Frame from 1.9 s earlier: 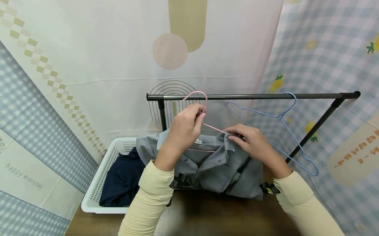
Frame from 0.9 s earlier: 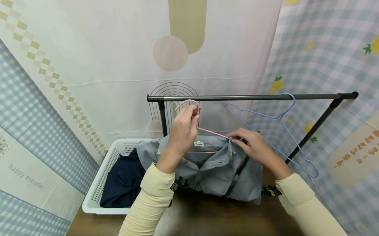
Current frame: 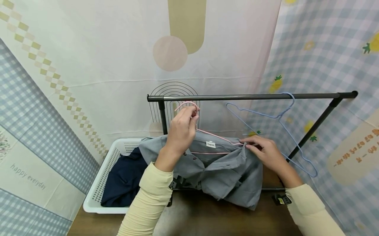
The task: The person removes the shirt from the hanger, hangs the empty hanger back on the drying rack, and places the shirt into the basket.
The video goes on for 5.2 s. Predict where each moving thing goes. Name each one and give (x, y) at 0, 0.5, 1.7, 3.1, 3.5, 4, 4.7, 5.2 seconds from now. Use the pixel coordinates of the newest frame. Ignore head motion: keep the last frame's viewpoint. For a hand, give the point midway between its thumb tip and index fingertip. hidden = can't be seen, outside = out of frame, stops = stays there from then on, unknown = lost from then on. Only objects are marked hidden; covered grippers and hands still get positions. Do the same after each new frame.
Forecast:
gray button-up shirt: (207, 170) (208, 171) (207, 175) (208, 178) (207, 178) (207, 177) (202, 177) (203, 173)
pink hanger: (191, 138) (192, 140) (197, 140) (205, 141) (212, 140) (215, 141) (230, 141) (253, 128)
left hand: (200, 113) (201, 115) (207, 117) (216, 123) (207, 135) (196, 136) (183, 133) (195, 126)
right hand: (245, 143) (248, 147) (247, 146) (235, 153) (239, 153) (242, 153) (258, 156) (274, 154)

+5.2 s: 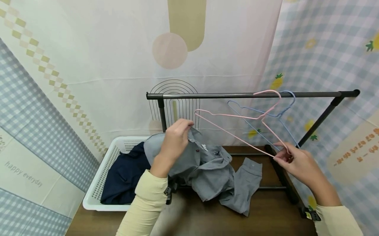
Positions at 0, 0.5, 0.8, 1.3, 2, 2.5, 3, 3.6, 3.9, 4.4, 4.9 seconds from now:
gray button-up shirt: (203, 172) (207, 181) (208, 184) (209, 184) (210, 182) stops
pink hanger: (253, 127) (258, 124) (259, 125) (265, 125) (276, 125) (287, 125) (287, 126) (284, 126) (287, 128) stops
blue hanger: (274, 128) (274, 128) (274, 128) (274, 128) (282, 128) (292, 127) stops
left hand: (194, 125) (232, 154) (229, 161) (221, 170) (198, 153) (187, 152) (192, 168) (191, 171) (190, 171) (193, 171) (201, 175)
right hand: (274, 153) (275, 150) (276, 150) (279, 152) (289, 153) (299, 153) (301, 153) (299, 151) (298, 146) (265, 153) (249, 163)

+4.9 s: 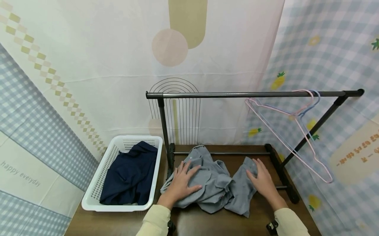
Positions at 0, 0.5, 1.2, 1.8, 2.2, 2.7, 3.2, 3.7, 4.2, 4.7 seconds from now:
gray button-up shirt: (211, 182) (211, 182) (209, 182) (210, 180) (203, 179) stops
left hand: (202, 175) (205, 181) (197, 173) (193, 157) (191, 148) (189, 153) (202, 174) (201, 190) (199, 187) (196, 182)
right hand: (250, 163) (251, 171) (253, 167) (243, 149) (221, 149) (195, 173) (212, 174) (212, 184) (211, 185) (213, 181)

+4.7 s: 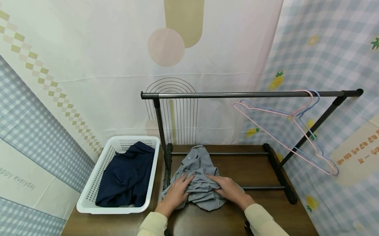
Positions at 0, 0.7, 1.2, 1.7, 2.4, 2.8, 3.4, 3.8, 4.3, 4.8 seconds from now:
gray button-up shirt: (200, 182) (206, 181) (202, 170) (202, 167) (200, 169) (200, 168) (200, 168) (199, 169) (200, 166) (203, 167)
left hand: (194, 183) (200, 175) (195, 162) (201, 161) (197, 163) (196, 163) (195, 161) (194, 157) (195, 153) (197, 153)
right hand: (211, 182) (217, 175) (212, 161) (211, 154) (205, 166) (207, 162) (209, 158) (209, 155) (210, 151) (213, 152)

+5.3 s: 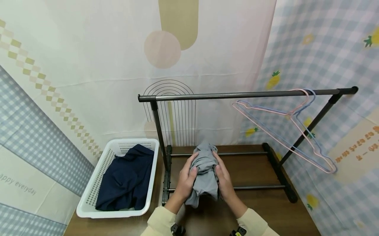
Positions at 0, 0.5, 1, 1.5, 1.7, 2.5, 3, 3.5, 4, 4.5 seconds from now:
gray button-up shirt: (204, 174) (205, 175) (197, 173) (182, 174) (175, 178) (148, 180) (140, 170) (137, 169) (139, 173) (137, 173)
left hand: (198, 160) (199, 160) (191, 157) (177, 159) (170, 161) (141, 163) (135, 156) (131, 151) (121, 160) (147, 156)
right hand: (216, 158) (217, 158) (208, 155) (195, 155) (187, 157) (156, 162) (149, 152) (150, 155) (174, 169) (201, 164)

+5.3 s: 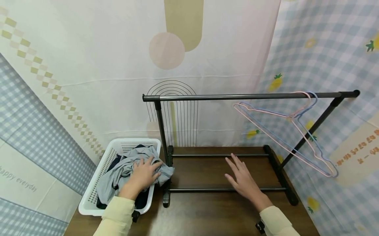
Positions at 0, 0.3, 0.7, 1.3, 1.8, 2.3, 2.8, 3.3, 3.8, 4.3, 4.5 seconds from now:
gray button-up shirt: (134, 172) (132, 172) (132, 166) (128, 172) (128, 173) (127, 172) (123, 173) stops
left hand: (163, 167) (155, 163) (131, 145) (136, 170) (145, 171) (143, 166) (159, 153) (156, 153) (156, 155) (155, 158) (155, 158)
right hand: (226, 167) (230, 167) (234, 165) (236, 166) (238, 167) (238, 166) (239, 167) (241, 167) stops

